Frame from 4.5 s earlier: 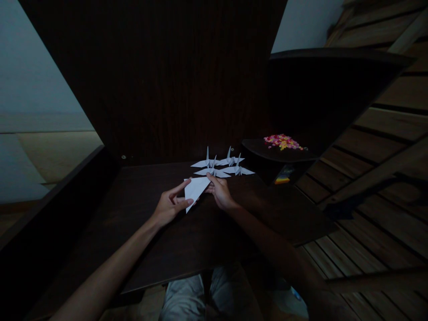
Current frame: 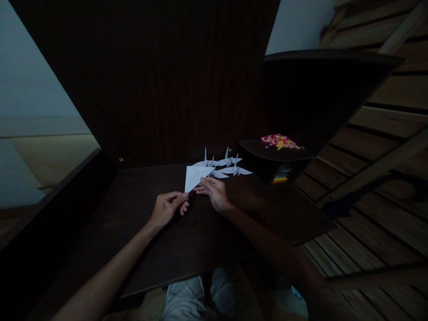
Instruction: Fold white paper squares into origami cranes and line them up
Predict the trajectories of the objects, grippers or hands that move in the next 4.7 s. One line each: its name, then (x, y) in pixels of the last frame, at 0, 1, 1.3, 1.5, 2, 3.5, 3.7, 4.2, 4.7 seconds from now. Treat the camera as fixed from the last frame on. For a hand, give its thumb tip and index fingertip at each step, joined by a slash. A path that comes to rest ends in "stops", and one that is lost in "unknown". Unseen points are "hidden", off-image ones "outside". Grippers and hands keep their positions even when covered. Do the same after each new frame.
white origami paper square: (195, 176) (191, 182) (194, 181) (185, 180) (186, 179) (167, 170) (169, 176) (179, 182) (185, 187)
left hand: (189, 195)/(189, 201) (189, 198)/(186, 188) (187, 196)/(186, 187) (180, 190)/(179, 185) (188, 197)/(177, 184) (161, 179)/(161, 178) (163, 180)/(160, 180) (175, 186)/(163, 176) (190, 200)/(178, 176)
right hand: (201, 179)/(200, 182) (191, 194)/(193, 192) (192, 192)/(193, 191) (194, 188)/(194, 191) (195, 186)/(195, 192) (191, 196)/(190, 199) (191, 196)/(192, 194) (192, 192)/(193, 195) (188, 200)/(192, 200)

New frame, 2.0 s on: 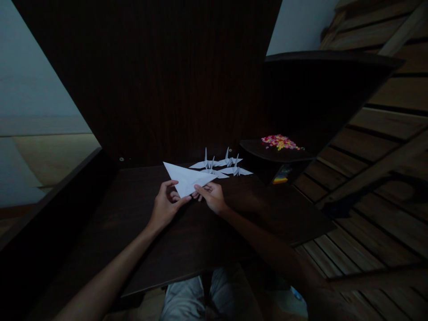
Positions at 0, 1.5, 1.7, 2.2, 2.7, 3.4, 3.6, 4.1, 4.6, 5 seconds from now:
white origami paper square: (187, 179) (167, 170) (169, 177) (180, 183) (185, 187) (180, 175) (179, 170) (186, 182) (185, 187) (184, 191)
left hand: (188, 197)/(177, 185) (162, 179)/(162, 178) (163, 180)/(160, 180) (175, 186)/(163, 176) (190, 200)/(178, 176) (164, 181)/(161, 184) (161, 179)/(157, 181) (165, 185)/(159, 179) (167, 194)/(164, 187) (166, 195)/(162, 184)
right hand: (195, 187)/(195, 192) (191, 196)/(190, 199) (191, 196)/(192, 194) (193, 192)/(193, 195) (188, 200)/(193, 200) (198, 185)/(202, 188) (203, 181)/(207, 184) (201, 185)/(203, 172) (201, 187)/(201, 182) (198, 193)/(198, 190)

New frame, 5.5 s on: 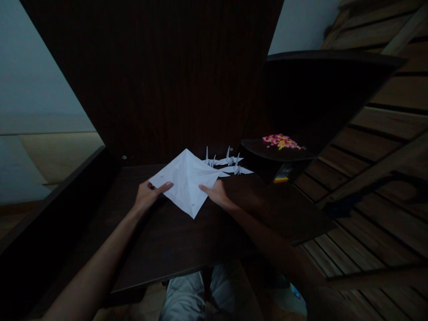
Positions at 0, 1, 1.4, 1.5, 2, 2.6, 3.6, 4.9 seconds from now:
white origami paper square: (187, 182) (186, 181) (185, 179) (184, 180) (185, 183) (181, 169) (183, 197) (188, 182)
left hand: (172, 185)/(167, 180) (179, 191)/(172, 180) (174, 185)/(169, 176) (174, 186)/(168, 176) (170, 181)/(168, 182) (155, 174)/(149, 170) (154, 170)/(158, 176) (174, 185)/(163, 178)
right hand: (199, 187)/(202, 182) (199, 186)/(203, 177) (202, 182)/(204, 176) (204, 180)/(204, 176) (204, 179)/(204, 175) (207, 175)/(209, 175) (200, 185)/(199, 178) (201, 185)/(207, 173)

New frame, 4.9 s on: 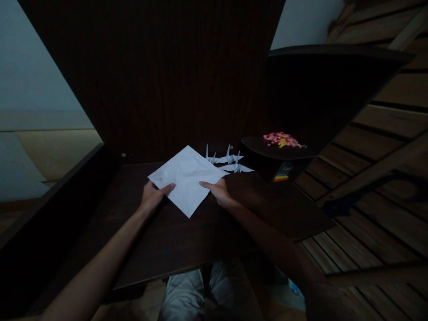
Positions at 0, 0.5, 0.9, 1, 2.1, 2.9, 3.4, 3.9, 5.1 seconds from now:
white origami paper square: (188, 180) (187, 185) (184, 187) (184, 187) (184, 187) (182, 186) (195, 180) (194, 181) (186, 192)
left hand: (174, 183)/(162, 176) (187, 201)/(188, 191) (188, 207)/(191, 194) (189, 207)/(192, 194) (187, 209)/(191, 198) (187, 205)/(189, 189) (170, 198)/(177, 175) (177, 198)/(182, 177) (177, 196)/(176, 182)

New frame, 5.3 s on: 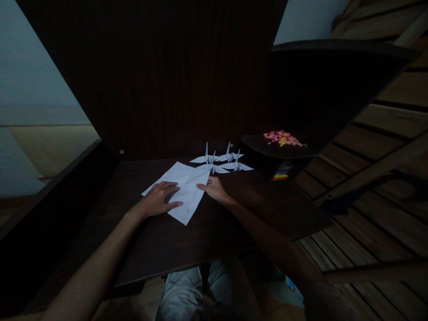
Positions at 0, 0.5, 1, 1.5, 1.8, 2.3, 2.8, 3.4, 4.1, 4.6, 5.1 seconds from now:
left hand: (180, 204)/(180, 190) (181, 201)/(178, 189) (182, 199)/(181, 185) (182, 198)/(187, 190) (182, 197)/(187, 190) (186, 203)/(188, 192) (187, 204)/(192, 193) (166, 182)/(158, 169) (175, 188)/(172, 179) (177, 190)/(176, 179) (164, 178)/(164, 169)
right hand: (197, 187)/(197, 182) (194, 188)/(193, 187) (195, 192)/(191, 188) (197, 211)/(186, 199) (195, 205)/(185, 201) (196, 207)/(193, 195) (195, 193)/(192, 190) (194, 195)/(192, 189) (194, 194)/(194, 188) (193, 194)/(193, 190) (196, 184)/(196, 188)

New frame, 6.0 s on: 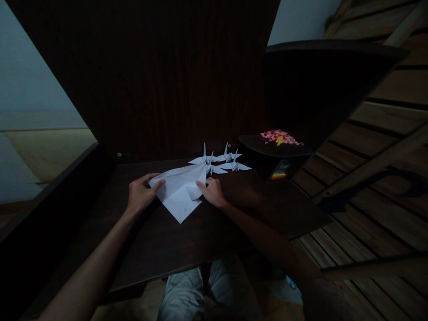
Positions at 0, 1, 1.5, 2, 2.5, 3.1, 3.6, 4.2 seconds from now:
white origami paper square: (180, 190) (179, 197) (183, 195) (182, 202) (182, 204) (182, 200) (183, 195) (186, 189)
left hand: (164, 180)/(160, 176) (169, 181)/(161, 183) (165, 181)/(171, 181) (174, 202)/(178, 179) (170, 206)/(181, 197) (178, 201)/(176, 190) (177, 192)/(176, 186) (181, 200)/(181, 179)
right hand: (197, 182)/(199, 187) (189, 195)/(194, 192) (192, 192)/(196, 187) (192, 194)/(193, 193) (189, 216)/(179, 200) (186, 208)/(186, 187) (190, 193)/(191, 178) (192, 186)/(195, 174)

